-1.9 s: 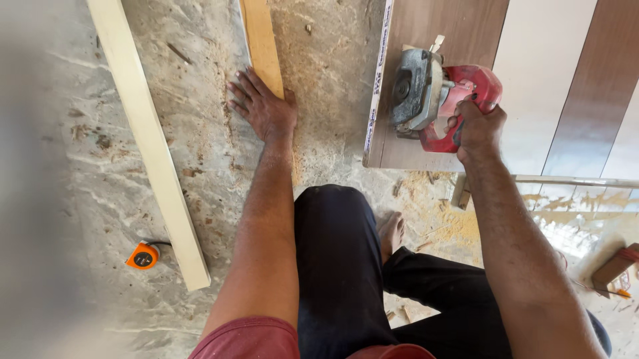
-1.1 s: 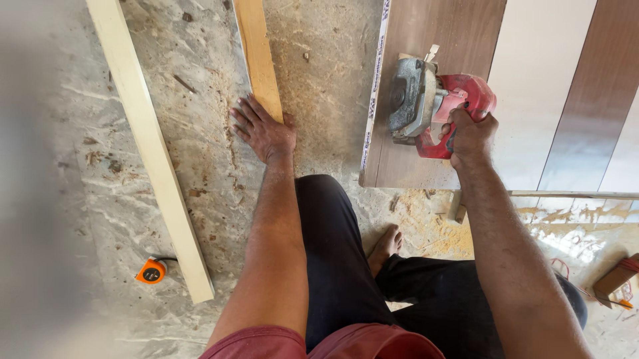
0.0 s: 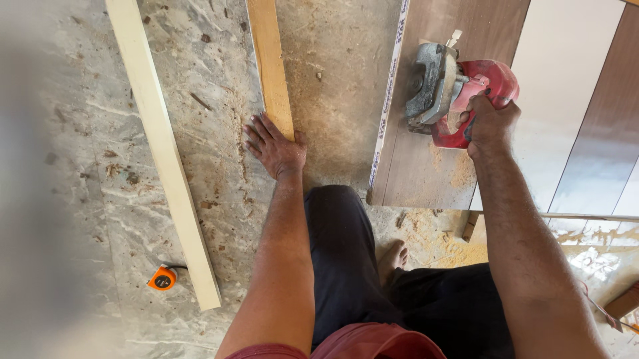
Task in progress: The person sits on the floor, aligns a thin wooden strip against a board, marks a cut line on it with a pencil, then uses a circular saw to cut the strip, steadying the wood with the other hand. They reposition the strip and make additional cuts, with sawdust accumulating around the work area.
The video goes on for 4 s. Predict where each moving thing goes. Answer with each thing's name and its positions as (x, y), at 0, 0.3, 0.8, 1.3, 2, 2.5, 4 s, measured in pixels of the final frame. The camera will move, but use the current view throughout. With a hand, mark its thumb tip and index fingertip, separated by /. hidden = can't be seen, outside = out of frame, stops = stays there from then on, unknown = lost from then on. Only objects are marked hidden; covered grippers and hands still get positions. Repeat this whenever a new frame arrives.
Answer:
red and grey circular saw: (460, 96) (463, 83) (467, 66) (470, 52) (475, 30) (478, 13) outside
right hand: (473, 98)/(474, 98) (477, 85)/(479, 83) (484, 66)/(485, 64) (485, 53)/(488, 49) (492, 27)/(499, 17) (496, 8)/outside outside

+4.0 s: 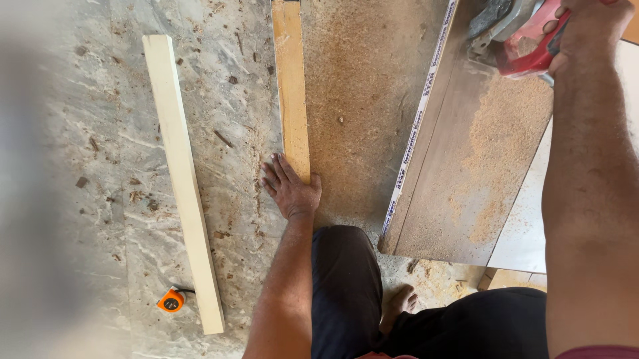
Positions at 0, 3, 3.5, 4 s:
red and grey circular saw: (519, 30) hidden hidden outside
left hand: (314, 175)/(276, 154) (304, 131)/(266, 123) (302, 132)/(266, 124) (304, 135)/(268, 128)

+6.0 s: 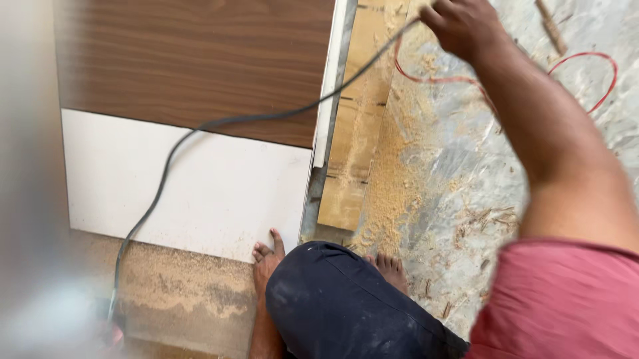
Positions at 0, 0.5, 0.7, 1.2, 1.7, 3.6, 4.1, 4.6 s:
red and grey circular saw: hidden hidden hidden (107, 315) (107, 315) (50, 264) (53, 267) (56, 269)
black power cord: (215, 124) (287, 219) (219, 149) stops
left hand: (295, 254)/(269, 229) (305, 257)/(270, 226) (301, 257)/(271, 227) (308, 245)/(280, 222) (227, 352)/outside (256, 318)/(243, 338) stops
right hand: (428, 18)/(429, 19) (465, 243)/(453, 226) (494, 118)/(514, 98) (496, 64)/(514, 66) unknown

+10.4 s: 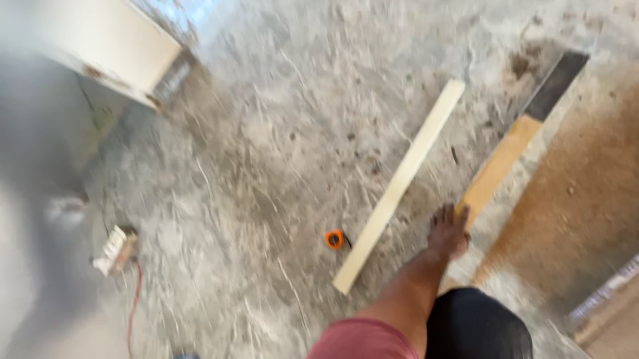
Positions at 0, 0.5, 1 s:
left hand: (478, 228)/(477, 191) (473, 239)/(477, 190) (444, 260)/(452, 235)

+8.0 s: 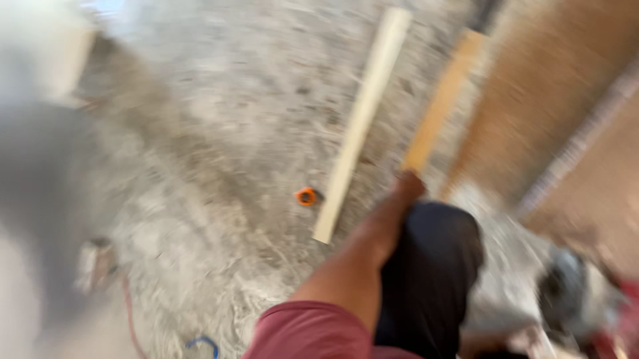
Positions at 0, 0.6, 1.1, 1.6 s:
red and grey circular saw: (589, 304) (610, 334) (582, 316) (578, 318)
left hand: (415, 187)/(414, 184) (406, 196)/(403, 194) stops
right hand: (614, 324)/(619, 307) (632, 344)/(637, 338) (600, 338)/(606, 331) (589, 335)/(598, 327)

